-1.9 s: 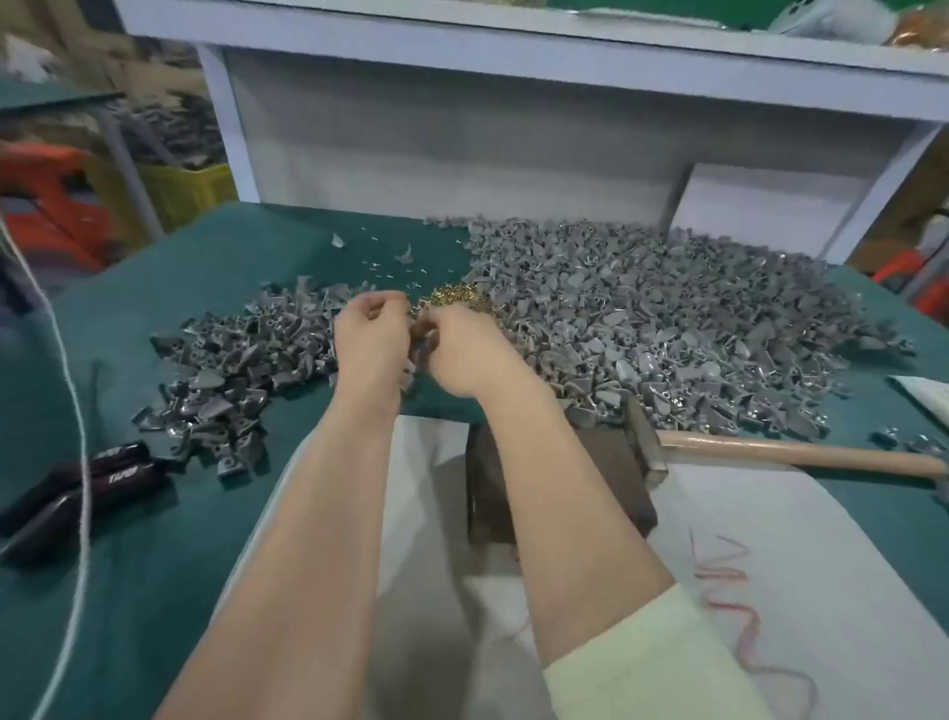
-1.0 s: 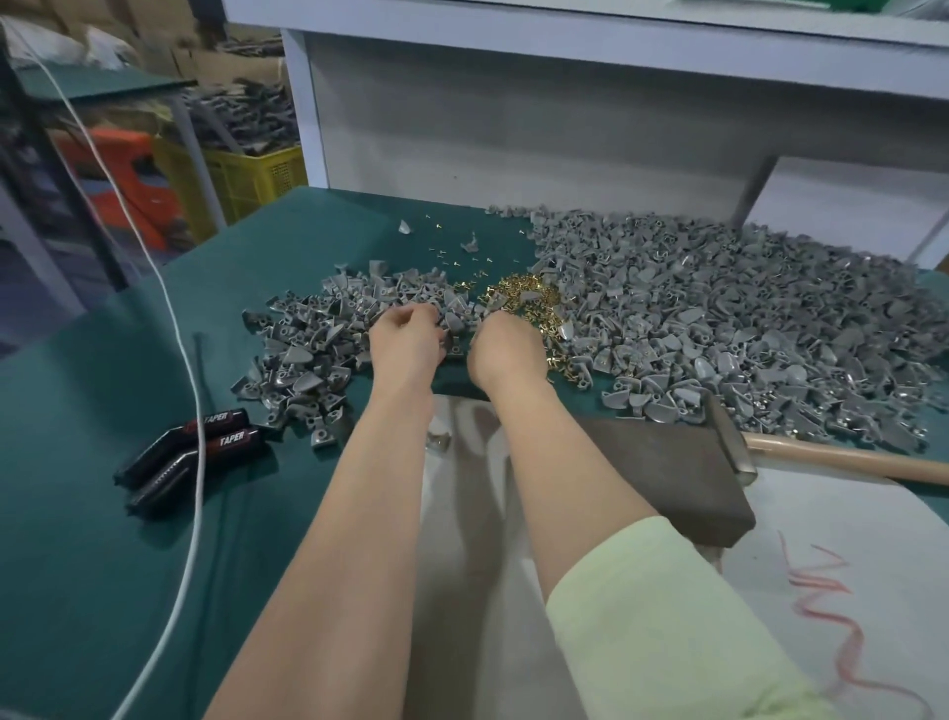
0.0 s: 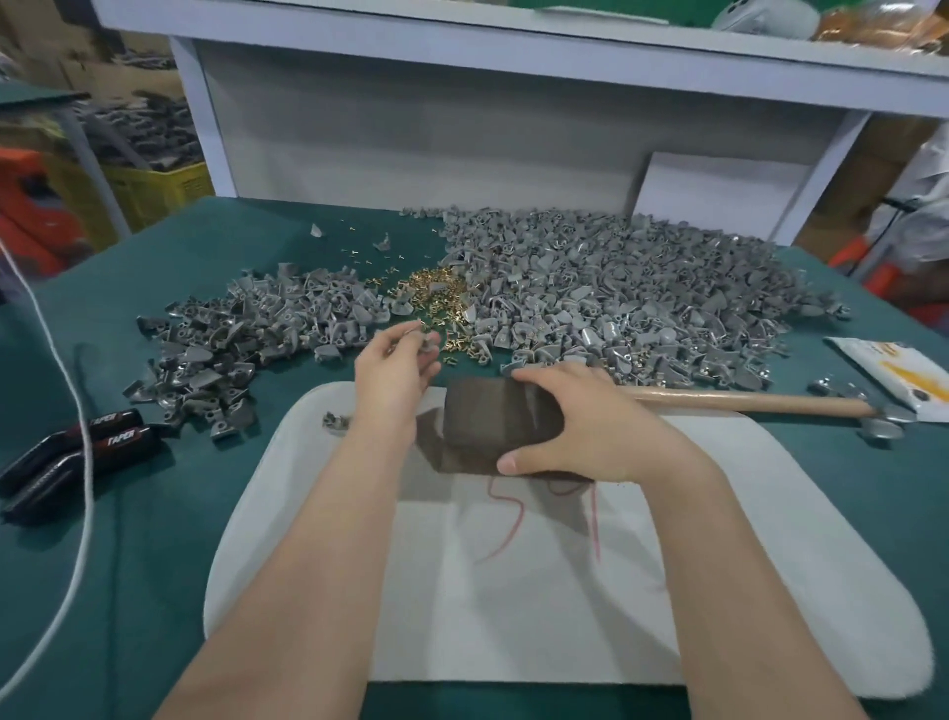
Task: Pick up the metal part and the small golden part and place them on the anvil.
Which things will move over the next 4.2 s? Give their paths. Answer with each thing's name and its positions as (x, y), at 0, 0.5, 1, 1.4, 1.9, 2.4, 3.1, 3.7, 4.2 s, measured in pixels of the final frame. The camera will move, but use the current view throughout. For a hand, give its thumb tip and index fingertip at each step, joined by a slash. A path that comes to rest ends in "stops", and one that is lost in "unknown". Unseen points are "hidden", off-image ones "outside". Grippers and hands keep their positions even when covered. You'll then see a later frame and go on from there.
small grey metal part: (427, 341) (469, 306) (503, 330) (512, 386) (502, 393) stops
tiny golden pin: hidden hidden hidden hidden hidden hidden (492, 298) (505, 350) (498, 376)
left hand: (419, 334)/(425, 323) (457, 303)/(465, 285) (501, 335)/(505, 324) (512, 385)/(508, 385) (486, 337)/(484, 327) (416, 331)/(428, 321) (466, 324)/(472, 323) (510, 396)/(501, 383) (527, 399)/(501, 395)
right hand: (490, 463)/(505, 361) (499, 354)/(512, 312) (513, 337)/(503, 331) (624, 335)/(608, 318) (503, 314)/(487, 315) (471, 349)/(463, 342) (494, 292)/(490, 301) (507, 357)/(505, 354) (504, 368)/(499, 373)

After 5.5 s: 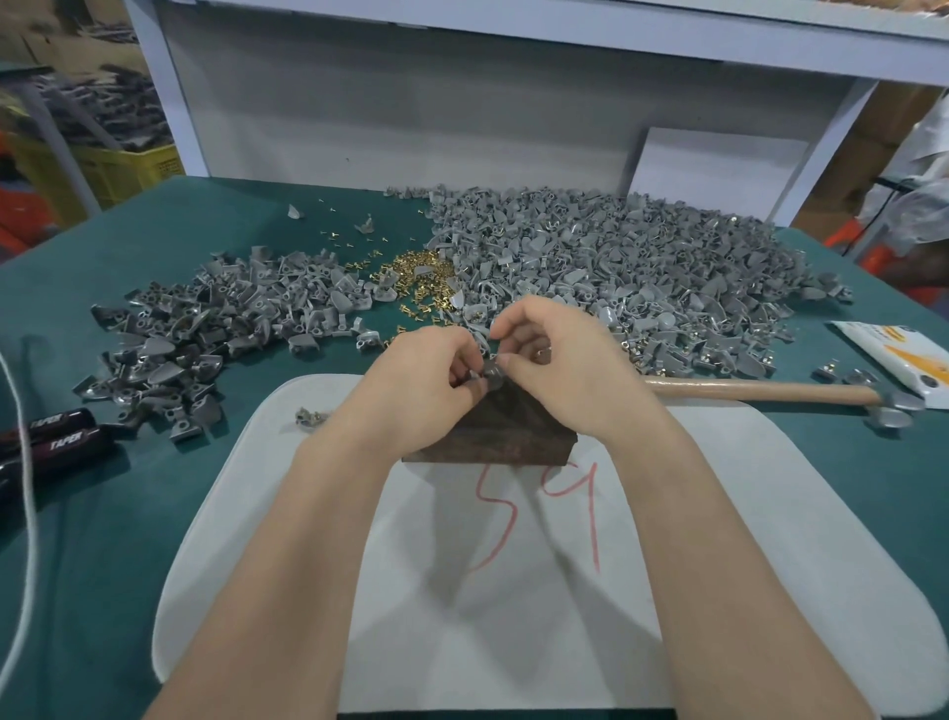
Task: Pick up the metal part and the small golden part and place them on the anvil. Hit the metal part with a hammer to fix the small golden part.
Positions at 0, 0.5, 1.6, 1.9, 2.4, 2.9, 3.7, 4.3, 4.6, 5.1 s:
hammer with wooden handle: (700, 389) (700, 389) (700, 389) (700, 389) (700, 389) (648, 389) (545, 342) (561, 285) (555, 318) (535, 345)
left hand: (487, 373)/(483, 366) (478, 376)/(476, 371) (480, 373)/(476, 372) (483, 372)/(476, 373) (481, 373)/(474, 375) (482, 373)/(474, 373) (485, 374)/(470, 373) (474, 366)/(464, 366) (484, 372)/(474, 365) (473, 373)/(467, 372)
right hand: (503, 359)/(489, 343) (498, 368)/(468, 351) (497, 353)/(478, 354) (486, 362)/(473, 361) (677, 360)/(656, 351) (634, 402)/(659, 420) (544, 359)/(515, 315) (571, 306)/(551, 255) (569, 337)/(544, 300) (555, 357)/(525, 307)

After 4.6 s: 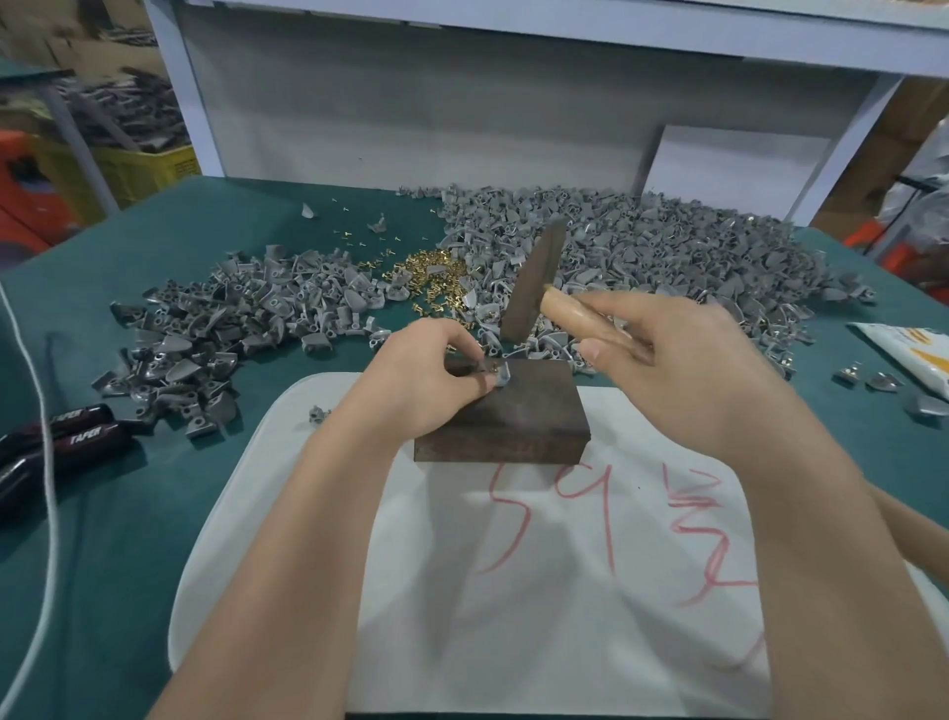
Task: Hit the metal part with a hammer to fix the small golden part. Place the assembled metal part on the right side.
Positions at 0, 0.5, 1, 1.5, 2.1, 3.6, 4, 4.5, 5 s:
hammer with wooden handle: (577, 316) (557, 342) (553, 339) (574, 291) (680, 340) (736, 462) stops
small grey metal part: hidden hidden hidden hidden hidden hidden (514, 368) (499, 394) (499, 394)
left hand: (498, 372)/(487, 365) (487, 372)/(481, 372) (488, 372)/(482, 374) (489, 372)/(482, 375) (493, 370)/(486, 375) (376, 253)/(385, 241) (514, 367)/(512, 363) (404, 296)/(414, 299) (430, 311)/(440, 312)
right hand: (585, 336)/(560, 300) (571, 357)/(540, 306) (562, 360)/(533, 306) (586, 313)/(566, 248) (657, 362)/(686, 365) (413, 303)/(405, 304) (512, 363)/(521, 368) (464, 320)/(445, 326) (457, 345)/(465, 346)

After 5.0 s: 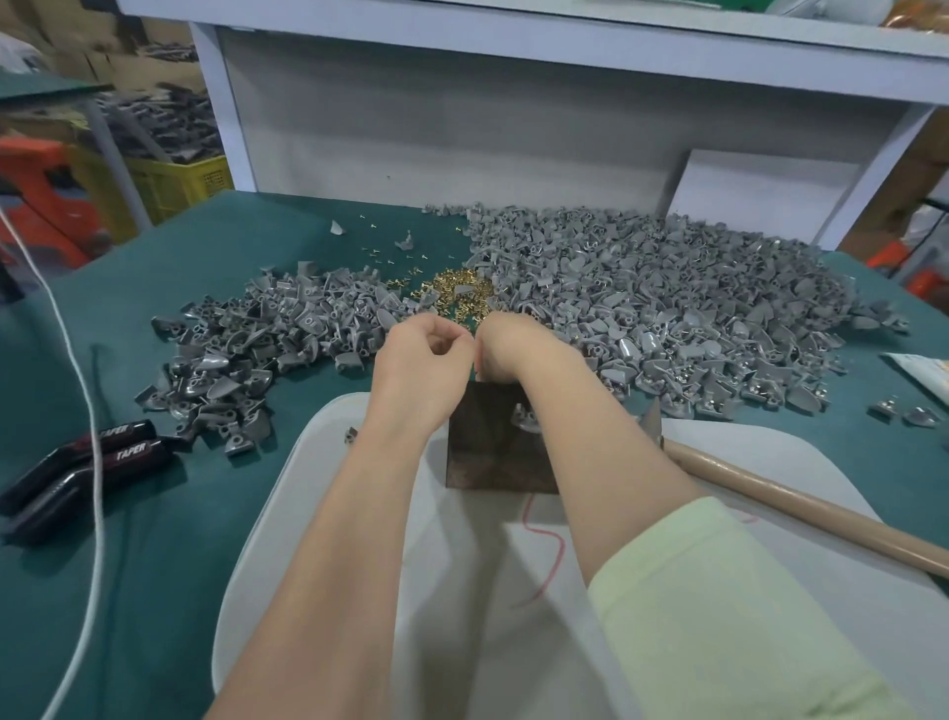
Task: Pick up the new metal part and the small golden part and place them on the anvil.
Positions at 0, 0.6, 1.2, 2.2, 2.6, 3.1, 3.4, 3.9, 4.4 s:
small grey metal part: (526, 419) (527, 418) (528, 417) (527, 395) stops
tiny golden pin: hidden hidden (555, 331) (531, 390) stops
left hand: (465, 336)/(476, 338) (461, 330)/(474, 334) (540, 398)/(530, 377) (531, 398)/(523, 395) stops
right hand: (486, 367)/(494, 368) (478, 349)/(479, 350) (562, 324)/(551, 332) (540, 383)/(529, 388) (538, 388)/(523, 389) (531, 388)/(531, 389) (533, 388)/(535, 391) (538, 385)/(533, 388) (527, 384)/(528, 393)

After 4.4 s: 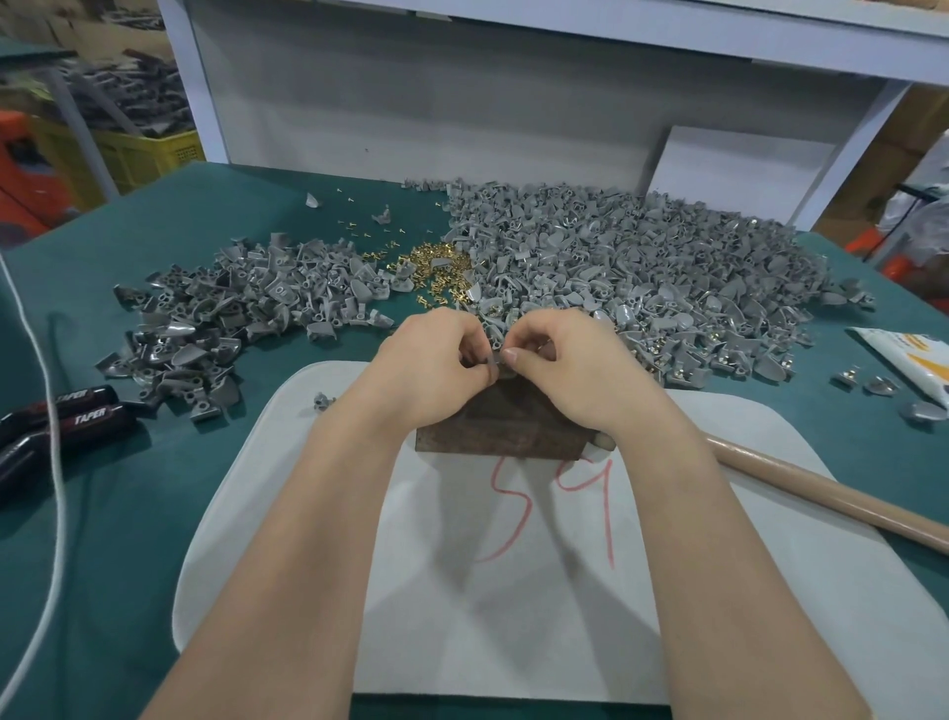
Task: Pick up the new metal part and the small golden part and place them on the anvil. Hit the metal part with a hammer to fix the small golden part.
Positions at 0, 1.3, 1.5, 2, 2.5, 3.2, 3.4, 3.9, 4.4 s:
hammer with wooden handle: (735, 457) (661, 426) (680, 418) (598, 274) (562, 329) (564, 329) (582, 287) (589, 274) (687, 314)
right hand: (498, 350)/(498, 358) (659, 460)/(679, 441) (677, 446)/(698, 452) (586, 282)/(585, 300) (552, 341)/(562, 352) (550, 339)/(558, 359) (573, 290)/(559, 276) (573, 289)/(562, 275) (645, 325)/(677, 332)

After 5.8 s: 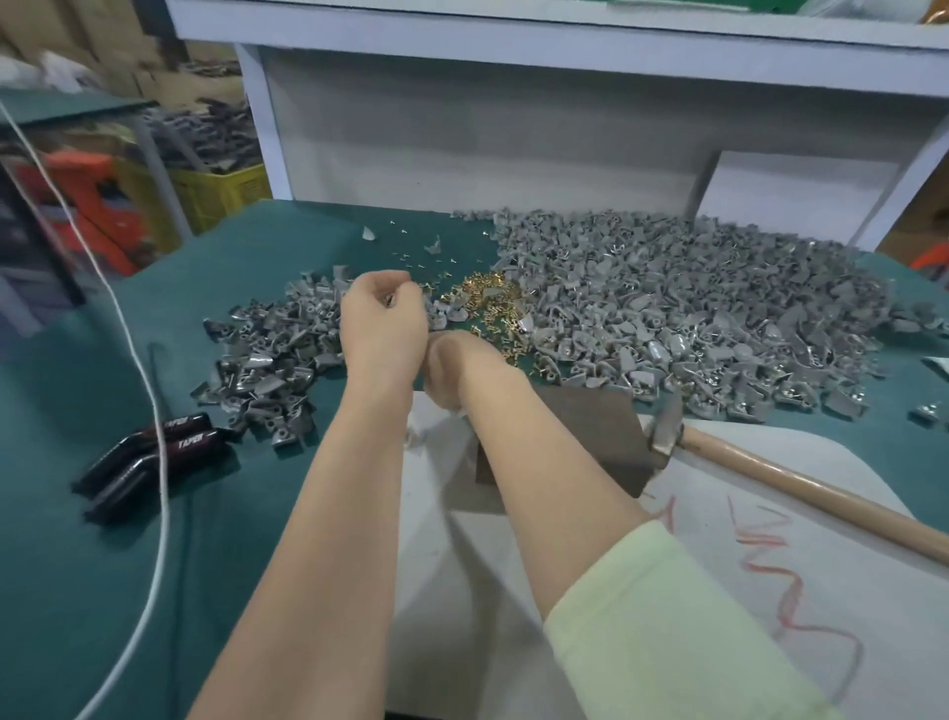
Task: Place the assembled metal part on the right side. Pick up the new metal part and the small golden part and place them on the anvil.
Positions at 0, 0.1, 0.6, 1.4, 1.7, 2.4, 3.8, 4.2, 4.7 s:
small grey metal part: hidden hidden (512, 300) (479, 299) (499, 297) (579, 403) stops
tiny golden pin: hidden hidden hidden hidden (506, 354) (584, 377) (577, 390) stops
left hand: (405, 284)/(408, 269) (409, 291)/(414, 277) (517, 284)/(515, 294) (465, 296)/(470, 294) (490, 292)/(491, 296) (577, 407)/(573, 394) (568, 398)/(568, 394) stops
right hand: (431, 364)/(426, 355) (429, 370)/(418, 360) (513, 306)/(506, 285) (510, 365)/(512, 353) (517, 342)/(521, 337) (595, 379)/(584, 372) (583, 385)/(576, 388) stops

